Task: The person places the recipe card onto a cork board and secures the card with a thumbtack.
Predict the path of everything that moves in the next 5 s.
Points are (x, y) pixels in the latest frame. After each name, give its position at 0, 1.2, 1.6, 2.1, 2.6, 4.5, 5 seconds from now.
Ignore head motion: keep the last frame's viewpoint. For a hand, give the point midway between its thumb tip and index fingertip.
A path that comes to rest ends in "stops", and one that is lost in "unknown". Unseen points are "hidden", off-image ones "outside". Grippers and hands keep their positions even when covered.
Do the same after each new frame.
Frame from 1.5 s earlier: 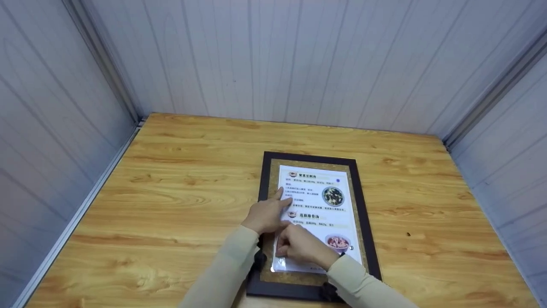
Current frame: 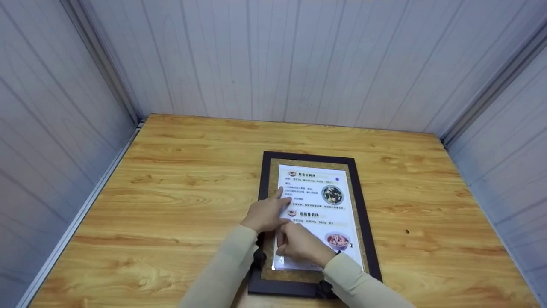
right hand: (278, 251) (278, 244) (281, 250) (291, 244) (345, 217) (406, 230) (402, 228)

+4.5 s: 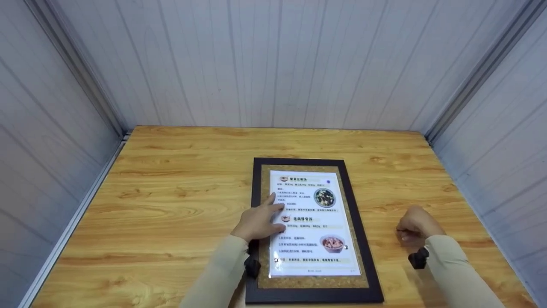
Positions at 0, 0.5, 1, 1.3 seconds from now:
right hand: (398, 228) (394, 227) (370, 208) unknown

